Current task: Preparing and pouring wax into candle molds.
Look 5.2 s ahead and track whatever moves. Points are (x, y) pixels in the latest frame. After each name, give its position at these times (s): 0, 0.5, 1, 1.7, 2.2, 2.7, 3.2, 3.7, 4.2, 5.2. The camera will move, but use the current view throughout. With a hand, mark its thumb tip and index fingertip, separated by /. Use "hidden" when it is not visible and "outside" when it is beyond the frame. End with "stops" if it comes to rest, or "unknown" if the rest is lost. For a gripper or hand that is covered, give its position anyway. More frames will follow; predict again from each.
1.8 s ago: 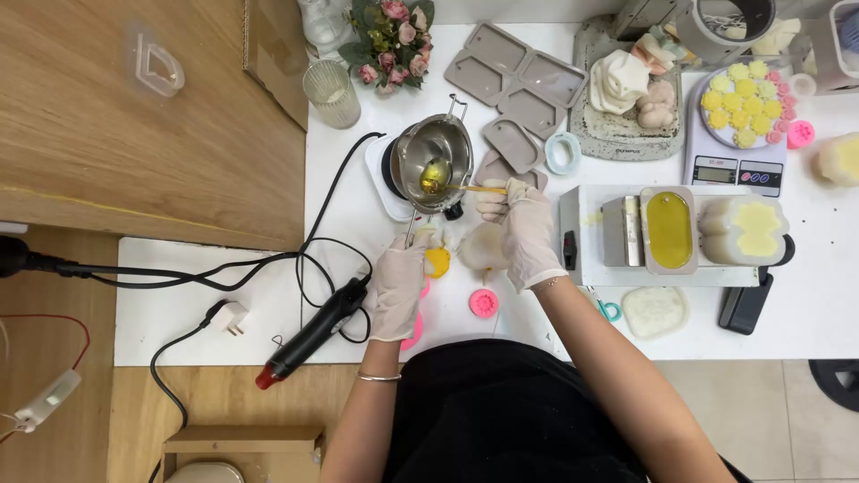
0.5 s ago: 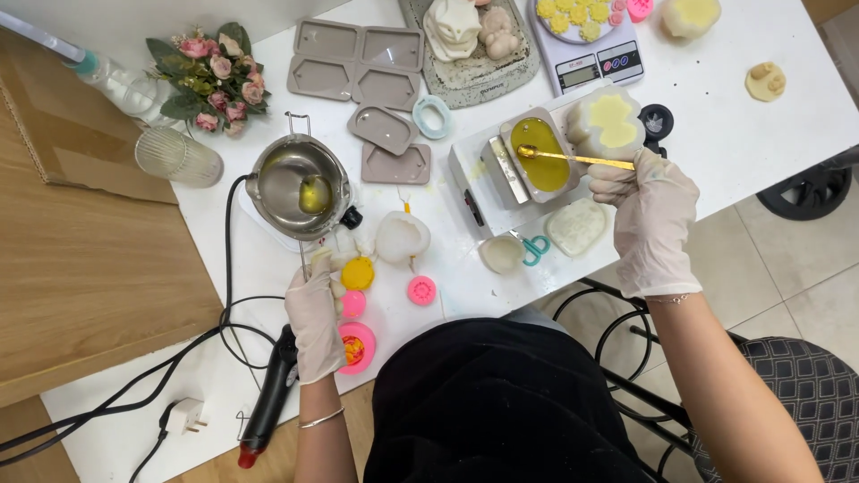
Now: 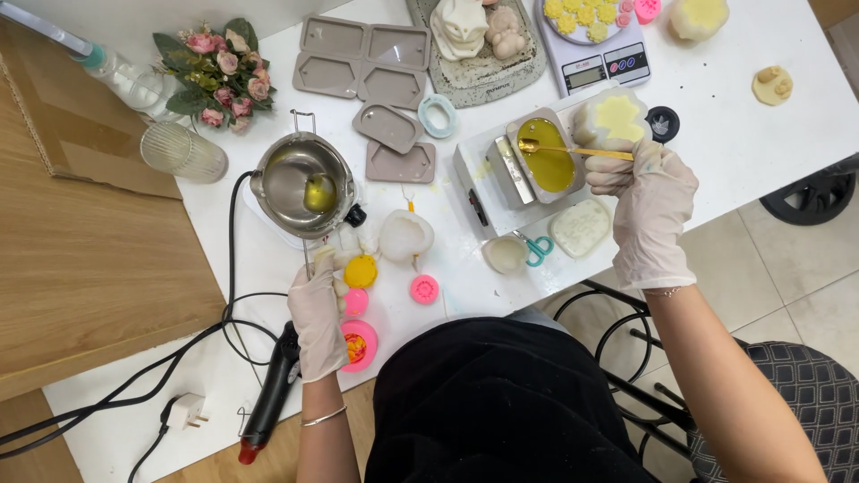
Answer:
long gold spoon: (580, 152) (578, 151) (592, 175) (628, 181) (620, 160) (433, 171) (359, 181) (370, 171) (476, 141) (606, 147)
right hand: (649, 138)/(619, 146) (650, 138)/(621, 146) (667, 158)/(630, 170) (685, 178)/(663, 180) (686, 163)/(662, 162) (493, 149)/(465, 158) (388, 152)/(376, 168) (412, 140)/(395, 156) (535, 118)/(507, 133) (684, 129)/(647, 142)

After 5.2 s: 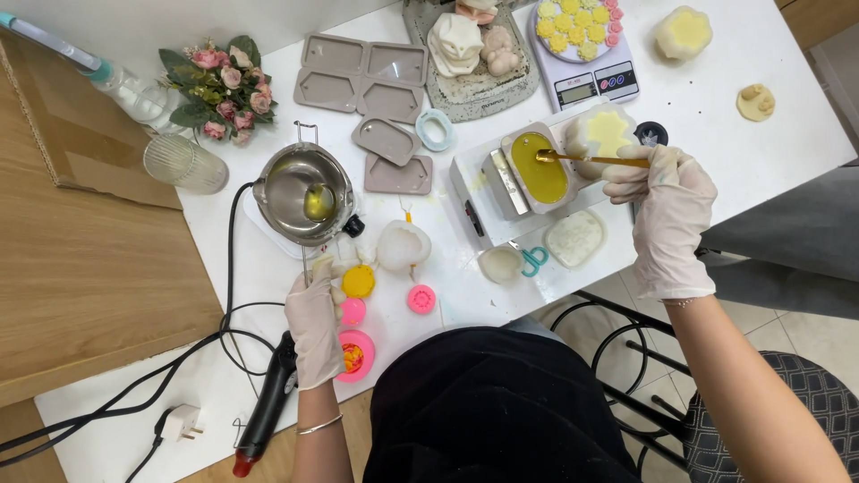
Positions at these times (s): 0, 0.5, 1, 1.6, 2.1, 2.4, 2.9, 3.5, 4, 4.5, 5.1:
long gold spoon: (595, 160) (583, 140) (566, 143) (557, 144) (576, 147) (576, 146) (359, 199) (366, 197) (407, 175) (543, 140) (591, 147)
right hand: (667, 143)/(633, 155) (631, 128)/(611, 136) (594, 142)/(584, 140) (585, 147)/(572, 135) (605, 149)/(595, 141) (609, 154)/(600, 143) (388, 187)/(374, 189) (404, 171)/(387, 186) (459, 154)/(439, 166) (614, 134)/(586, 138) (658, 141)/(634, 146)

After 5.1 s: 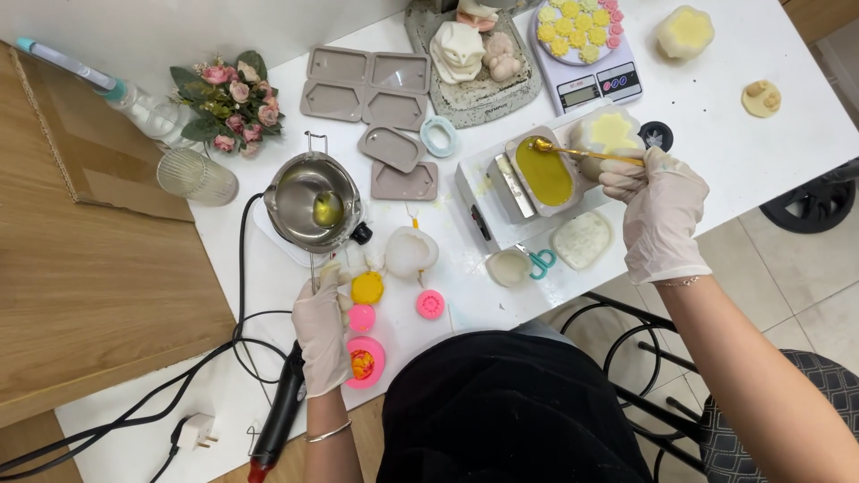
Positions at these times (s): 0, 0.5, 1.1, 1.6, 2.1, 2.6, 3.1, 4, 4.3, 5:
long gold spoon: (591, 154) (589, 149) (588, 150) (598, 161) (597, 167) (487, 160) (357, 201) (401, 192) (465, 182) (590, 186)
right hand: (658, 147)/(634, 152) (650, 138)/(624, 147) (654, 141)/(625, 147) (663, 163)/(631, 162) (659, 170)/(629, 167) (558, 148)/(523, 157) (383, 179)/(366, 192) (448, 165)/(425, 180) (523, 165)/(495, 175) (654, 188)/(618, 187)

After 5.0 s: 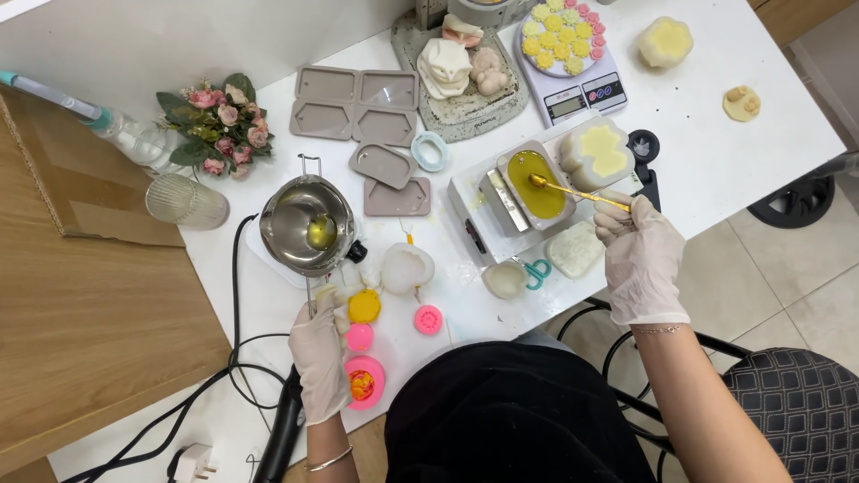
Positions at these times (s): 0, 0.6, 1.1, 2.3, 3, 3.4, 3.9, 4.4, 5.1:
long gold spoon: (581, 195) (581, 189) (578, 189) (582, 194) (588, 203) (588, 213) (587, 219) (496, 214) (364, 220)
right hand: (645, 195)/(610, 194) (641, 201)/(607, 195) (632, 203)/(601, 196) (638, 212)/(609, 204) (642, 224)/(614, 214) (644, 235)/(614, 224) (645, 243)/(616, 230) (574, 211)/(531, 211) (399, 192)/(381, 210)

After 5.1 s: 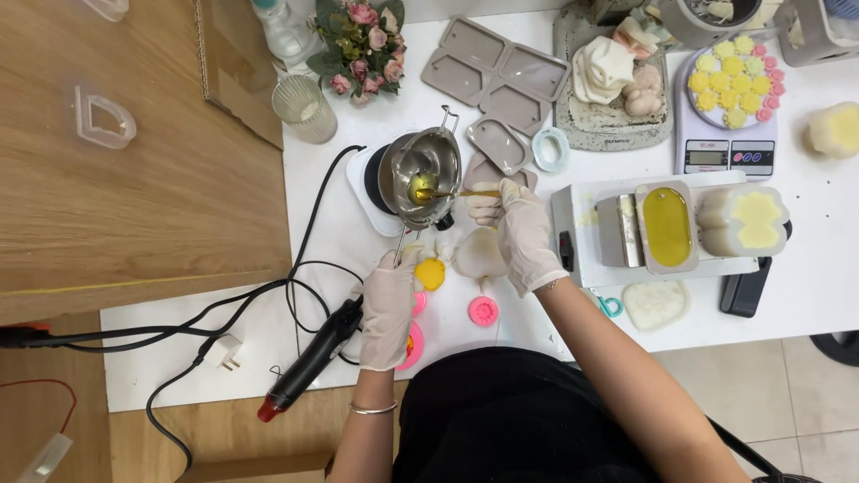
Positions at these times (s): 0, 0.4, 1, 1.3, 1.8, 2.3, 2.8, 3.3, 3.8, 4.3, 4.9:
long gold spoon: (460, 193) (481, 192) (638, 201) (721, 233) (748, 262) (760, 242) (757, 240) (757, 260) (602, 231) (459, 189) (452, 194)
right hand: (507, 178)/(481, 189) (538, 178)/(506, 187) (718, 206)/(674, 200) (812, 253)/(772, 247) (837, 277)/(783, 268) outside/(797, 248) (811, 249)/(778, 240) (803, 279)/(780, 263) (674, 248)/(632, 234) (496, 179)/(472, 184) (500, 180)/(472, 188)

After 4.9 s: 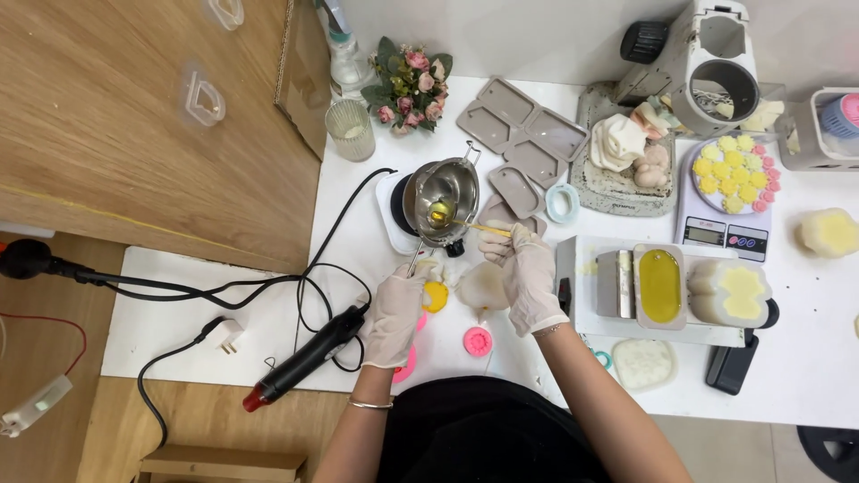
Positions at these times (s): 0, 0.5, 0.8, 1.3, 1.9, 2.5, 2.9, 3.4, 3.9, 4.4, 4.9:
long gold spoon: (475, 225) (560, 228) (655, 261) (717, 307) (706, 286) (709, 305) (723, 323) (712, 333) (720, 313) (550, 207) (472, 195)
right hand: (522, 220)/(494, 223) (626, 237)/(586, 233) (735, 286)/(689, 272) (799, 339)/(754, 320) (779, 313)/(736, 297) (788, 330)/(749, 312) (809, 348)/(753, 332) (753, 366)/(738, 346) (752, 348)/(743, 332) (624, 210)/(585, 206) (508, 182)/(489, 192)

